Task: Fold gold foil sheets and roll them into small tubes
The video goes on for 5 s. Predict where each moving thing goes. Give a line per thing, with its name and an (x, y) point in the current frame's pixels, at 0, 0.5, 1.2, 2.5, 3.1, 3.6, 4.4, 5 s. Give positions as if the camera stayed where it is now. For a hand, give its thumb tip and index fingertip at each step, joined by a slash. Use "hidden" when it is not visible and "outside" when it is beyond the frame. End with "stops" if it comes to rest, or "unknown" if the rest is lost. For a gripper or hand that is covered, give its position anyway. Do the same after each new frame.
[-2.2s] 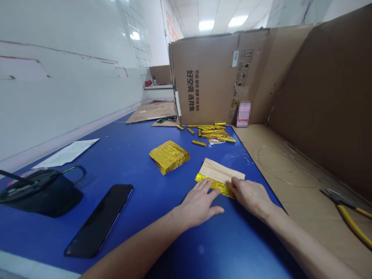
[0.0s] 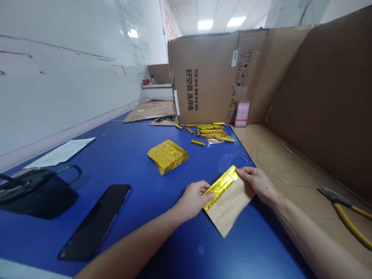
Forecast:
gold foil sheet with tan paper backing: (229, 200) (224, 195) (220, 194) (216, 192) (214, 190) (216, 191) (215, 184) (215, 185)
left hand: (215, 194)/(212, 190) (209, 184)/(206, 189) (204, 186)/(212, 182) (225, 214)/(213, 182) (216, 214)/(210, 185) (209, 209)/(214, 192) (205, 185)/(206, 188) (203, 190)/(212, 187)
right hand: (236, 170)/(239, 178) (235, 170)/(238, 178) (234, 178)/(235, 183) (217, 196)/(224, 178) (218, 198)/(221, 179) (223, 215)/(222, 179) (229, 182)/(231, 192) (228, 184)/(230, 187)

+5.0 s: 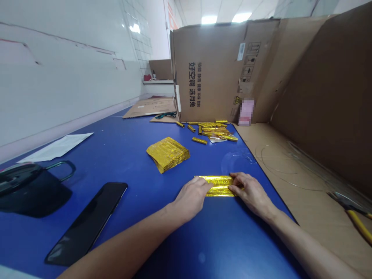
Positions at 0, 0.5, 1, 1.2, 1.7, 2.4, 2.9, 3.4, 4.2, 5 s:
left hand: (205, 192)/(215, 188) (213, 200)/(216, 188) (215, 205)/(217, 190) (216, 207)/(216, 189) (222, 225)/(212, 186) (222, 225)/(214, 187) unknown
right hand: (231, 186)/(233, 189) (232, 186)/(235, 190) (232, 186)/(235, 191) (232, 186)/(235, 190) (231, 186)/(226, 181) (232, 188)/(225, 182) (232, 188)/(225, 181) (233, 188)/(226, 179) (222, 201)/(218, 181) (224, 200)/(220, 180)

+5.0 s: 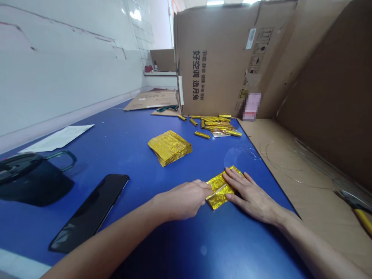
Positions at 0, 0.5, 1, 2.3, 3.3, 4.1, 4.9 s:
left hand: (205, 202)/(216, 198) (208, 205)/(218, 186) (214, 207)/(220, 189) (216, 204)/(217, 194) (234, 241)/(225, 203) (239, 255)/(229, 209) (236, 258)/(230, 214)

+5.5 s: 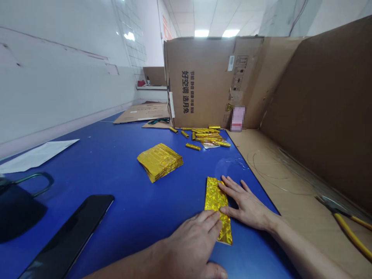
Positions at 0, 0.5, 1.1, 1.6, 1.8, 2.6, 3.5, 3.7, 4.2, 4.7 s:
left hand: outside/(224, 222) outside/(226, 227) outside/(231, 230) outside/(226, 231) outside/(225, 238) stops
right hand: (221, 209)/(217, 184) (222, 194)/(221, 180) (213, 214)/(203, 197) (216, 208)/(204, 197) (217, 209)/(206, 194) (216, 211)/(207, 194) (216, 212)/(206, 193) (216, 212)/(207, 193) (217, 210)/(210, 188) (214, 215)/(205, 197)

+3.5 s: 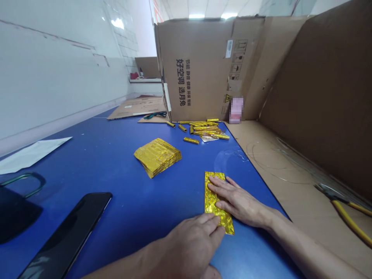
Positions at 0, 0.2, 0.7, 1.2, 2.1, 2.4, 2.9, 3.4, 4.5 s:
left hand: outside/(226, 230) outside/(227, 232) outside/(228, 231) outside/(228, 231) outside/(227, 231) outside/(229, 231) outside/(224, 231) outside/(225, 232) (220, 277)/(223, 227)

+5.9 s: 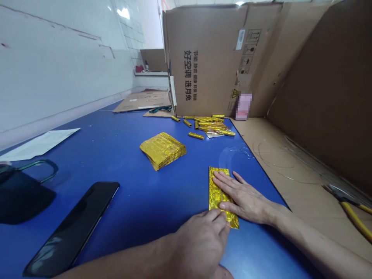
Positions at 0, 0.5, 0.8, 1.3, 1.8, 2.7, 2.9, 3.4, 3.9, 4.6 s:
left hand: outside/(231, 225) outside/(234, 225) outside/(233, 224) (229, 246)/(230, 225) (229, 235)/(221, 191) (237, 253)/(226, 201) (238, 263)/(225, 203) (242, 267)/(227, 205) outside/(227, 211) outside/(228, 211)
right hand: (221, 207)/(213, 179) (214, 208)/(205, 180) (202, 207)/(194, 184) unknown

